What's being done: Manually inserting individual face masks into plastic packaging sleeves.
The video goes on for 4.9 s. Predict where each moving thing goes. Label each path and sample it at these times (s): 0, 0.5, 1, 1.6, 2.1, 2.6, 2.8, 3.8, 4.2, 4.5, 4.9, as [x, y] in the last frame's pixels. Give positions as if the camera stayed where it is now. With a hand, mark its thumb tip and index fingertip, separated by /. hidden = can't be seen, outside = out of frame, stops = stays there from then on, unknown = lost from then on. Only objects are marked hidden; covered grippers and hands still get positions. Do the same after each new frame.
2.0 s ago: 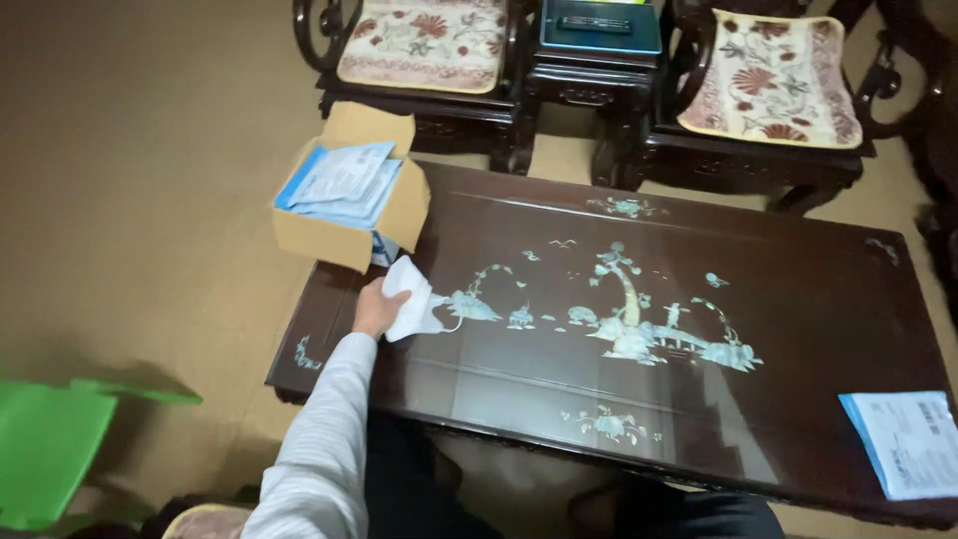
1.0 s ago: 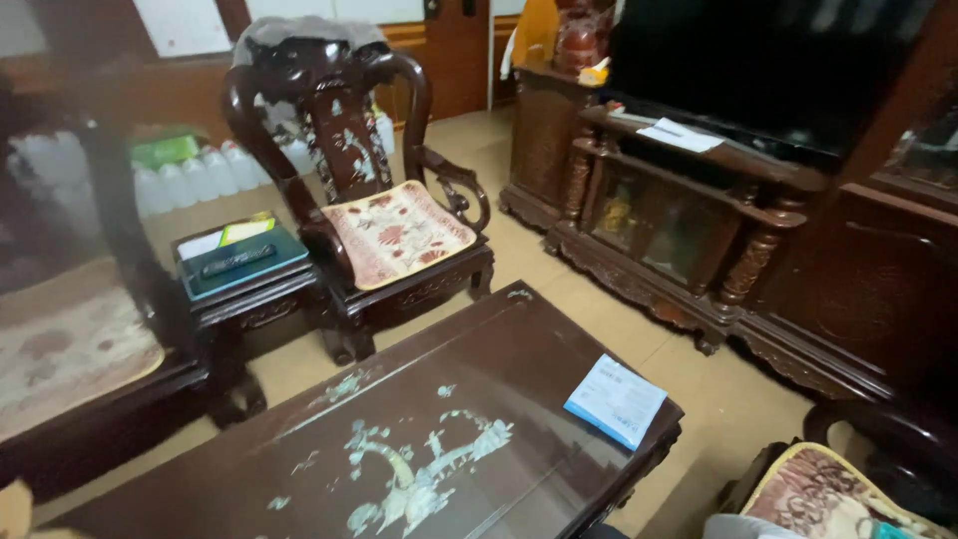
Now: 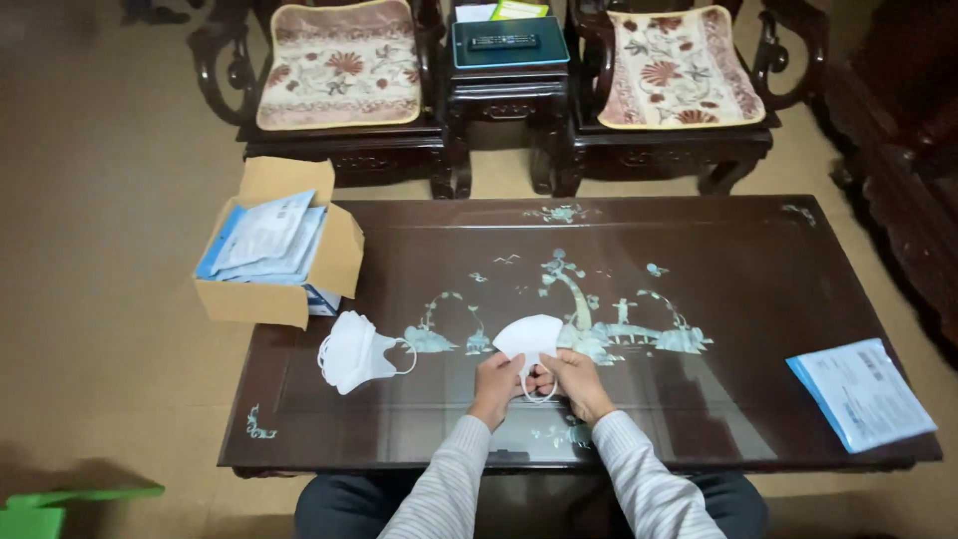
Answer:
blue and white plastic mask sleeve: [861, 394] [861, 394] [861, 394] [861, 388] [711, 349] [621, 336] [621, 336] [578, 357] stops
white folded face mask: [528, 340] [530, 341] [533, 376] [525, 365] [526, 368] [526, 370] [526, 373] [531, 381] [552, 368] hidden hidden
left hand: [526, 356]/[522, 356] [524, 358]/[524, 357] [521, 366]/[523, 361] [523, 358]/[516, 354] [529, 355]/[519, 354] [527, 358]/[519, 357] [525, 360]/[519, 359] [530, 358]/[529, 367] [568, 340]/[565, 347] [578, 357]/[569, 359] [561, 358]/[557, 363]
right hand: [537, 358]/[536, 363] [539, 363]/[539, 363] [548, 362]/[544, 357] [762, 382]/[798, 364] [685, 364]/[690, 371] [584, 353]/[597, 339] [583, 358]/[595, 347] [558, 372]/[568, 358] [573, 362]/[582, 337] stops

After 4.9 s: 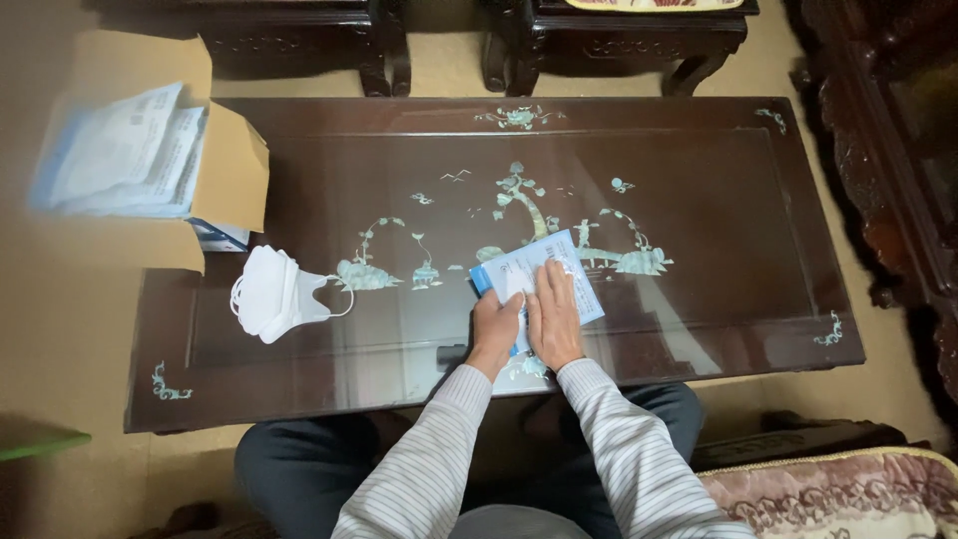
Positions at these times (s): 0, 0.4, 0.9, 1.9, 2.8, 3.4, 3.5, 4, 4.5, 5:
blue and white plastic mask sleeve: [537, 286] [540, 287] [538, 294] [619, 272] stops
white folded face mask: hidden hidden hidden [272, 292] [272, 288] [386, 285] [455, 291] [478, 265] [483, 307] [476, 296]
left hand: [522, 292]/[517, 296] [514, 298]/[509, 315] [477, 299]/[463, 291] [273, 311]/[240, 310] [276, 307]/[244, 306] [361, 295]/[352, 291] [433, 290]/[422, 286] [478, 289]/[475, 292] [480, 310]/[475, 292] [477, 286]/[468, 282]
right hand: [531, 299]/[540, 267] [527, 300]/[533, 269] [509, 304]/[522, 273] [593, 273]/[604, 252] [596, 276]/[605, 256] [561, 273]/[573, 254] [482, 286]/[481, 279] [486, 290]/[488, 296] [501, 288]/[498, 286] [535, 279]/[542, 268]

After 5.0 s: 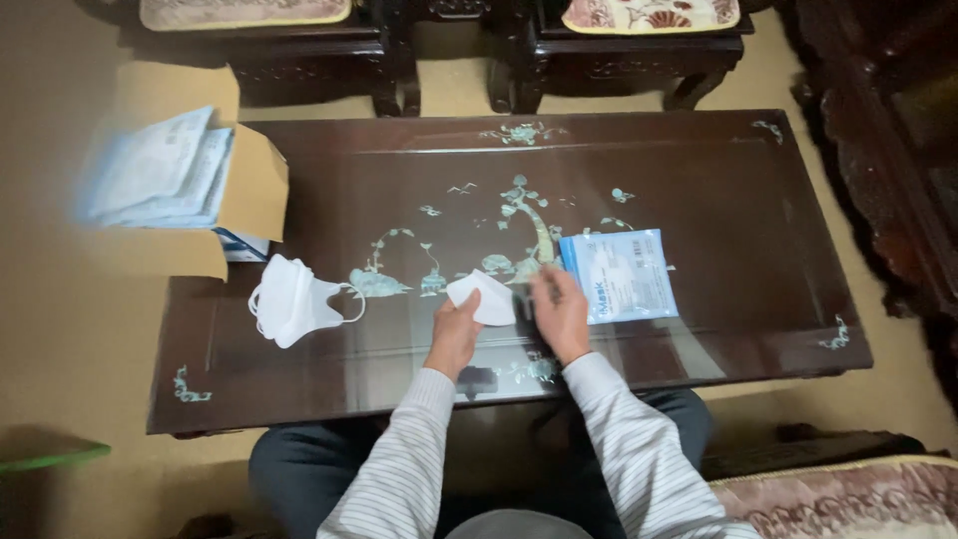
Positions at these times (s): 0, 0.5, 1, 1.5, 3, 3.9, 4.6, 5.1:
blue and white plastic mask sleeve: [618, 277] [623, 273] [553, 285] [539, 305] [552, 291] [545, 298] stops
white folded face mask: [484, 296] [488, 301] [512, 319] [495, 313] [487, 304] [500, 308] hidden hidden
left hand: [484, 285]/[475, 284] [483, 292]/[477, 289] [511, 311]/[502, 310] [488, 301]/[484, 300] [475, 300]/[467, 308] [502, 312]/[501, 314] [539, 308]/[527, 307] [525, 305]/[515, 314]
right hand: [540, 279]/[546, 269] [585, 289]/[594, 282] [544, 304]/[544, 304] [534, 303]/[536, 286] [507, 335]/[522, 305] [519, 330]/[525, 314] [545, 307]/[554, 277] [534, 312]/[540, 282]

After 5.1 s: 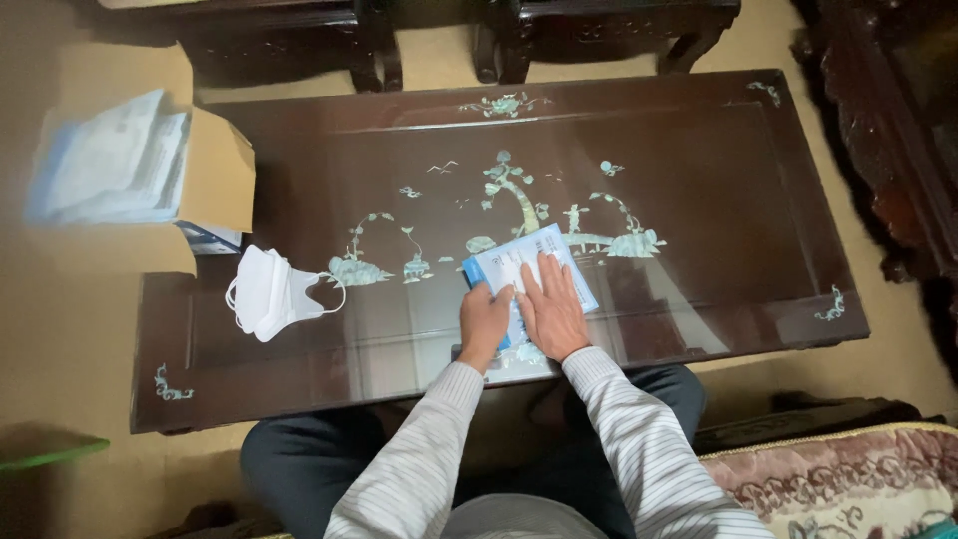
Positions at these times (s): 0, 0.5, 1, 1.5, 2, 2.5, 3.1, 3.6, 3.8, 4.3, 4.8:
blue and white plastic mask sleeve: [530, 281] [592, 255] [592, 253] [592, 254] [591, 257] [591, 257] [591, 257] [592, 256] [593, 254] [546, 266] [513, 290]
white folded face mask: hidden hidden [259, 286] [267, 280] [450, 277] [465, 262] [467, 299] [460, 294] [459, 297] [495, 310] [468, 302]
left hand: [509, 288]/[499, 298] [435, 292]/[425, 286] [273, 305]/[233, 306] [271, 303]/[249, 304] [427, 280]/[415, 277] [460, 281]/[460, 282] [434, 278]/[451, 273] [456, 282]/[454, 280] [453, 286]/[452, 282] [491, 297]/[487, 297] [459, 278]/[461, 285]
right hand: [518, 296]/[523, 264] [572, 262]/[587, 234] [571, 259]/[588, 233] [568, 260]/[584, 236] [480, 272]/[475, 261] [475, 282]/[475, 285] [479, 286]/[483, 274] [550, 261]/[564, 248] [551, 269]/[566, 258] [530, 289]/[531, 287] [513, 284]/[521, 264]

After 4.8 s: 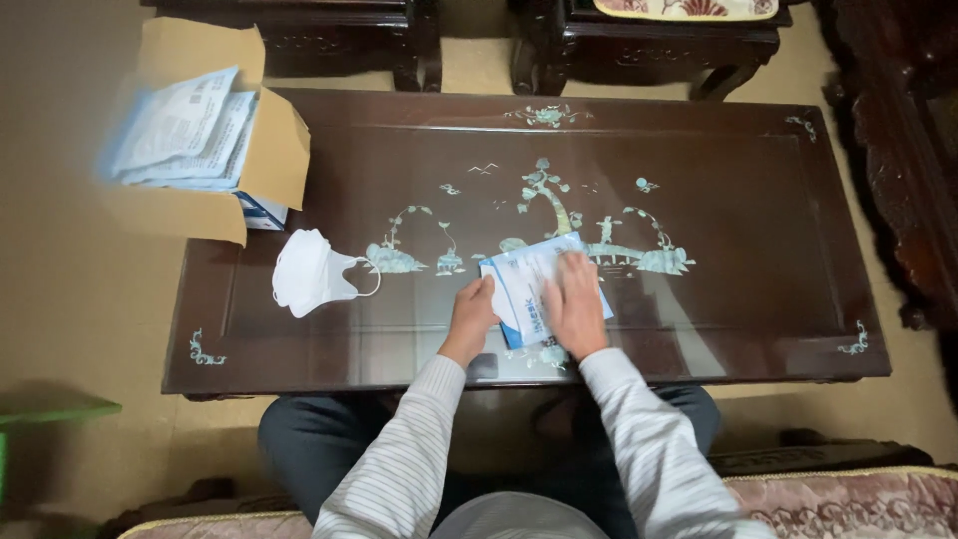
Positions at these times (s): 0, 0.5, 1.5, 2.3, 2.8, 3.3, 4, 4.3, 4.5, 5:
blue and white plastic mask sleeve: [545, 289] [550, 288] [549, 286] [617, 274] [628, 269] stops
white folded face mask: hidden hidden hidden hidden [308, 268] [306, 261] [431, 255] [495, 272] stops
left hand: [497, 271]/[494, 280] [539, 285]/[527, 288] [528, 287]/[509, 290] [482, 289]/[477, 284] [415, 268]/[414, 262] [310, 283]/[273, 267] [415, 267]/[398, 264] [475, 270]/[477, 265] [478, 269]/[481, 271] [489, 279]/[488, 279]
right hand: [546, 283]/[554, 266] [548, 288]/[559, 255] [536, 293]/[545, 261] [599, 275]/[614, 250] [613, 267]/[626, 243] [612, 267]/[625, 245] [612, 269]/[627, 246] [611, 268]/[635, 244] [603, 269]/[627, 248] [503, 278]/[503, 284]

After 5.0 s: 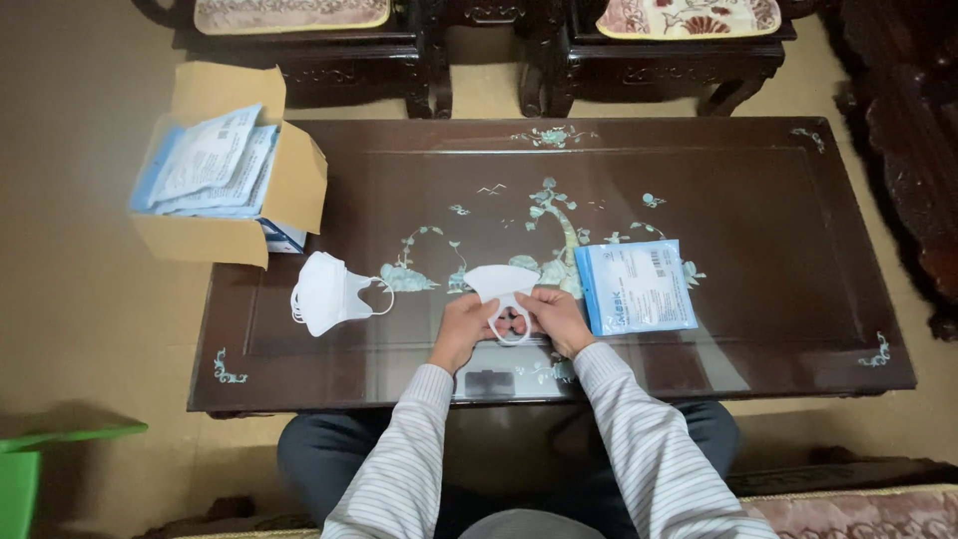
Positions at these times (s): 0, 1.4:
right hand: [511, 297]/[512, 302] [592, 293]/[614, 276]

